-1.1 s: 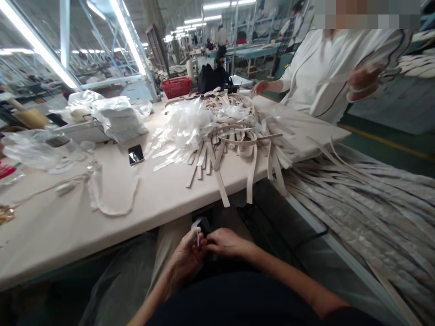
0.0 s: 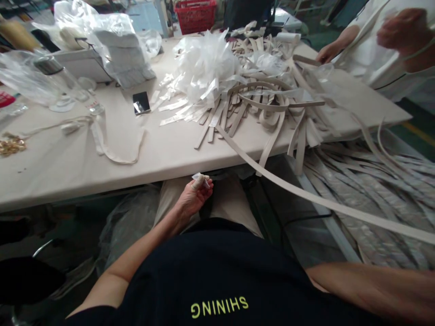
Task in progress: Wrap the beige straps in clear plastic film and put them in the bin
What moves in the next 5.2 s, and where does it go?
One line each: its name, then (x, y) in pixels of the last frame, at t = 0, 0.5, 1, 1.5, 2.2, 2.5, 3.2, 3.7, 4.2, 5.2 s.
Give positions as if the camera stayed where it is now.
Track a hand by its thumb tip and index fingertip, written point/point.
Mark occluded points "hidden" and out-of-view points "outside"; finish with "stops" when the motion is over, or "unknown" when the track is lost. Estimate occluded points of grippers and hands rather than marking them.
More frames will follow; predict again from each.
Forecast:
beige strap: hidden (235, 193) (217, 192) (215, 188) (223, 190) (227, 195) (226, 192) (228, 196) (237, 209) (270, 240)
clear plastic film sleeve: (200, 179) (204, 180) (207, 182) (205, 183) (203, 179) (201, 181) (208, 183) (212, 185) (212, 187) (263, 235)
left hand: (205, 172)/(205, 179) (200, 167)/(203, 175) (204, 169)/(208, 178) (211, 176)/(211, 181) (216, 181)/(216, 183) (211, 184)/(213, 184) (216, 183)/(219, 185) (215, 183)/(220, 184) (214, 185)/(219, 185) (223, 188)/(226, 193)

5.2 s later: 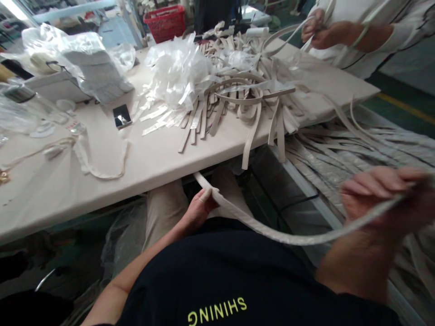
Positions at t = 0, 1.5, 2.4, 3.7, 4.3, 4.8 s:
beige strap: (262, 229) (239, 165) (369, 173) hidden hidden hidden
clear plastic film sleeve: (255, 225) (239, 175) (344, 169) hidden hidden hidden
beige strap: (252, 134) (252, 134) (252, 134) (252, 134) (239, 150) (231, 200)
left hand: (212, 187)/(216, 191) (250, 172)/(249, 175) (267, 141)/(274, 142) (216, 184)/(219, 184) (244, 164)/(245, 160) (240, 179)/(241, 185)

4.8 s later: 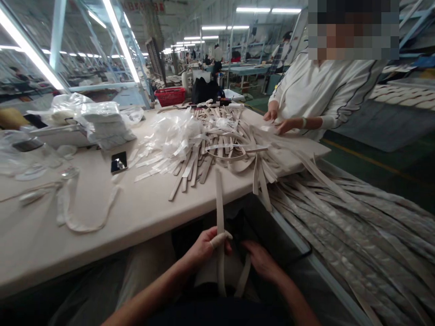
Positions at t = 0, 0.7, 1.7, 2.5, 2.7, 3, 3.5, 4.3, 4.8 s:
beige strap: (221, 258) (250, 255) (184, 216) (188, 211) (211, 207) (212, 234) (210, 222) (212, 252) (209, 248)
clear plastic film sleeve: hidden hidden (172, 224) (187, 221) (173, 214) (173, 212) (184, 215) stops
left hand: (228, 233)/(231, 239) (172, 184)/(173, 182) (169, 242)/(168, 247) (198, 249)/(197, 252) (189, 228)/(189, 233) (187, 212)/(188, 218) (204, 232)/(206, 236) (194, 216)/(195, 221) (196, 219)/(199, 222)
right hand: (248, 254)/(237, 245) (284, 218)/(267, 214) (178, 224)/(181, 233) (185, 220)/(191, 225) (201, 217)/(199, 231) (204, 245)/(201, 262) (201, 232)/(204, 243) (203, 267)/(202, 289) (199, 264)/(201, 289)

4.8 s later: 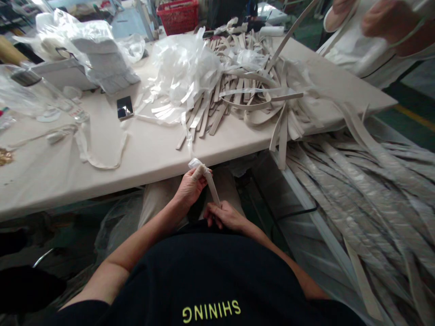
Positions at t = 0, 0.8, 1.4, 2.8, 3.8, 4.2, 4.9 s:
beige strap: (214, 192) (197, 193) (190, 202) (139, 222) (167, 208) (175, 207) (161, 203)
clear plastic film sleeve: (192, 159) (175, 161) (153, 171) (18, 259) (127, 200) (136, 197) (136, 196)
left hand: (203, 166)/(206, 171) (192, 184)/(195, 186) (178, 193)/(182, 192) (16, 244)/(35, 224) (151, 200)/(155, 201) (161, 196)/(168, 198) (168, 202)/(180, 204)
right hand: (204, 204)/(205, 221) (202, 202)/(202, 212) (196, 210)/(198, 218) (176, 220)/(188, 227) (181, 213)/(187, 219) (189, 209)/(183, 198) (166, 208)/(175, 214)

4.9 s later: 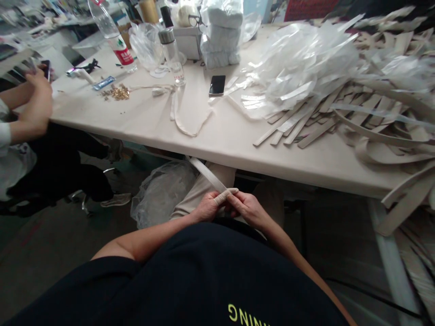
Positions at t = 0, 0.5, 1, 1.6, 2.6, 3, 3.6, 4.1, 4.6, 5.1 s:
beige strap: (221, 187) (217, 187) (211, 192) (221, 202) (215, 184) (212, 183) (207, 178) (208, 181) (205, 177) (207, 180)
clear plastic film sleeve: (204, 170) (190, 165) (183, 174) (178, 175) (201, 172) (196, 168) (195, 168) (195, 164) stops
left hand: (232, 192)/(236, 198) (199, 171)/(205, 171) (168, 160)/(176, 158) (150, 150)/(161, 154) (221, 186)/(221, 190) (215, 181)/(216, 184) (211, 178)/(213, 179) (210, 174)/(211, 177) (210, 177)/(212, 178) (203, 171)/(204, 173)
right hand: (228, 196)/(225, 204) (227, 196)/(227, 205) (226, 206)/(230, 217) (233, 214)/(239, 225) (223, 195)/(227, 207) (218, 193)/(221, 204) (210, 188)/(215, 200) (209, 188)/(211, 198) (208, 182)/(209, 192) (208, 183)/(211, 193)

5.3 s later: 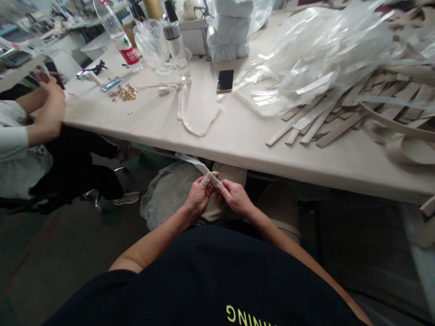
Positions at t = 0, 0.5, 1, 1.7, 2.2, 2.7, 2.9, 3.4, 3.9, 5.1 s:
beige strap: (216, 182) (215, 181) (221, 187) (218, 185) (214, 179) (215, 178) (216, 176) (215, 177) (212, 175) (255, 158)
clear plastic film sleeve: (201, 167) (200, 168) (202, 170) (202, 167) (197, 169) (194, 160) (198, 161) (201, 163) (205, 169) (258, 166)
left hand: (214, 173)/(215, 175) (211, 170)/(211, 173) (212, 172)/(212, 174) (213, 171)/(213, 174) (210, 171)/(210, 171) (207, 167)/(208, 169) (213, 170)/(214, 171) (208, 166)/(209, 166) (203, 162)/(204, 164) (253, 132)/(254, 140)
right hand: (216, 185)/(219, 193) (217, 185)/(220, 193) (224, 195)/(229, 204) (221, 192)/(222, 200) (215, 184)/(219, 194) (216, 183)/(219, 192) (215, 178)/(218, 189) (216, 181)/(218, 189) (216, 183)/(218, 191) (248, 168)/(254, 180)

